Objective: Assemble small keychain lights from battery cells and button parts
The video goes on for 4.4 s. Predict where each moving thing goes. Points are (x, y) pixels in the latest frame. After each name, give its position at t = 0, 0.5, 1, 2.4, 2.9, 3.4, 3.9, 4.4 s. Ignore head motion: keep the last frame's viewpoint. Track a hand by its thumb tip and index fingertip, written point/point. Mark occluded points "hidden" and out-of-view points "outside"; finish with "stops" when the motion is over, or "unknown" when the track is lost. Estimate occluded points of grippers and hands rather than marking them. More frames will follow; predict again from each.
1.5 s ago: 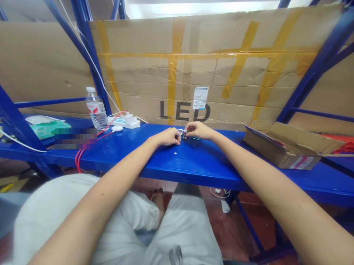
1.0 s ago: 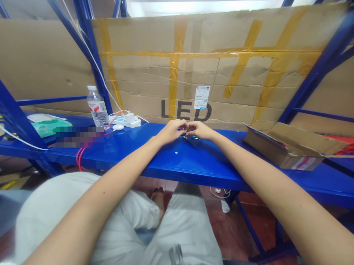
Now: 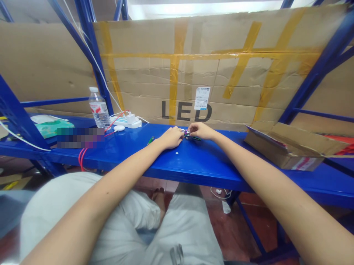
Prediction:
purple keychain light: (188, 132) (187, 132) (186, 132) (165, 115) (166, 116) (172, 121) (181, 128) (182, 129)
left hand: (181, 139)/(181, 141) (178, 141)/(180, 142) (183, 133)/(185, 132) (165, 114)/(167, 112) (168, 115)/(169, 113) (176, 124)/(175, 117) (180, 131)/(180, 130) (180, 126)/(177, 134)
right hand: (190, 136)/(189, 133) (190, 137)/(188, 134) (188, 138)/(187, 134) (166, 141)/(165, 143) (166, 143)/(163, 142) (181, 134)/(179, 132) (184, 128)/(183, 127) (186, 128)/(184, 131)

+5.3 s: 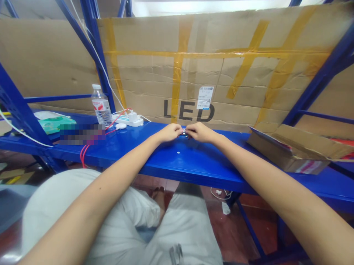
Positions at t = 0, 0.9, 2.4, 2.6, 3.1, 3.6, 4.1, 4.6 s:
purple keychain light: (184, 130) (186, 132) (186, 131) (186, 131) (184, 124) (174, 124) (178, 127) (180, 128)
left hand: (183, 131)/(180, 135) (187, 132)/(185, 133) (185, 131)/(187, 134) (185, 130)/(187, 132) (182, 124)/(183, 125) (176, 124)/(177, 125) (179, 127)/(180, 129) (180, 128)/(181, 129)
right hand: (187, 132)/(189, 138) (187, 134)/(191, 138) (187, 134)/(189, 136) (187, 133)/(190, 134) (189, 126)/(192, 131) (199, 136)/(197, 136) (195, 124)/(195, 127) (187, 126)/(187, 129)

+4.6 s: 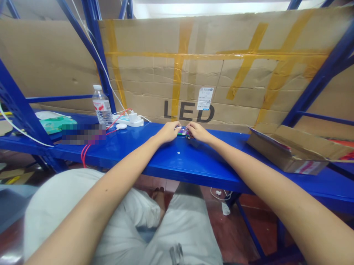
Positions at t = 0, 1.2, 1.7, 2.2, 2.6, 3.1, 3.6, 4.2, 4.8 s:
left hand: (181, 128)/(182, 129) (183, 133)/(186, 131) (183, 131)/(183, 133) (184, 131)/(186, 131) (184, 131)/(183, 133) (180, 128)/(181, 128) (182, 128)/(183, 127) (182, 127)/(182, 121) (164, 104)/(182, 112)
right hand: (188, 127)/(187, 130) (186, 131)/(187, 132) (188, 130)/(186, 129) (187, 130)/(187, 129) (188, 129)/(188, 130) (187, 130)/(188, 128) (186, 129)/(186, 127) (185, 130)/(187, 134) (182, 132)/(185, 135)

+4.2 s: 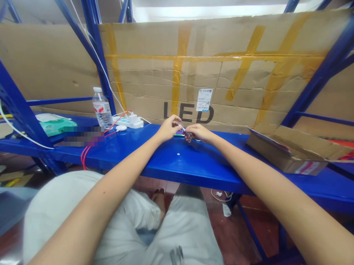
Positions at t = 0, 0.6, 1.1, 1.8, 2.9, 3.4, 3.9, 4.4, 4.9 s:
left hand: (181, 128)/(181, 122) (163, 105)/(182, 113) (163, 106)/(182, 112) (163, 105)/(184, 113) (163, 105)/(184, 113) (163, 105)/(184, 113) (164, 105)/(184, 113) (166, 105)/(185, 114) (171, 118)/(171, 121)

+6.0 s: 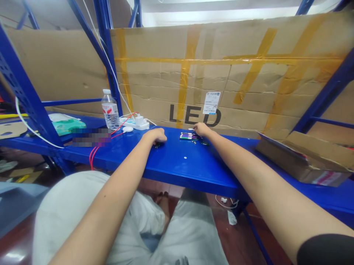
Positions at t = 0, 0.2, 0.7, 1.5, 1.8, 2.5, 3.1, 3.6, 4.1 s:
green keychain light: (157, 144) (159, 144) (177, 148) (179, 149) (179, 149) (179, 149) (193, 133) (209, 125) (203, 132)
left hand: (163, 144)/(164, 141) (164, 144)/(165, 141) (182, 147)/(183, 145) (189, 136)/(190, 137) (189, 137)/(189, 138) (183, 140)/(180, 140) (194, 129)/(192, 124) (190, 141)/(194, 144) (191, 143)/(189, 144)
right hand: (194, 132)/(192, 131) (189, 132)/(189, 134) (200, 126)/(196, 127) (192, 137)/(191, 139) (192, 140)/(192, 144) (200, 138)/(196, 139) (194, 137)/(195, 138) (206, 133)/(208, 134) (198, 138)/(201, 135)

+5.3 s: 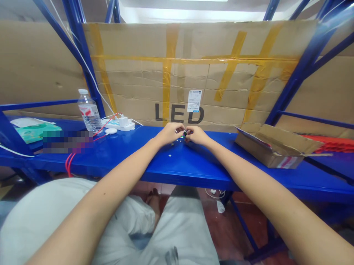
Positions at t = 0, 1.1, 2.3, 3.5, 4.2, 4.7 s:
left hand: (183, 132)/(186, 133) (186, 133)/(188, 134) (175, 139)/(180, 140) (181, 135)/(182, 134) (184, 133)/(185, 133) (178, 141)/(181, 144)

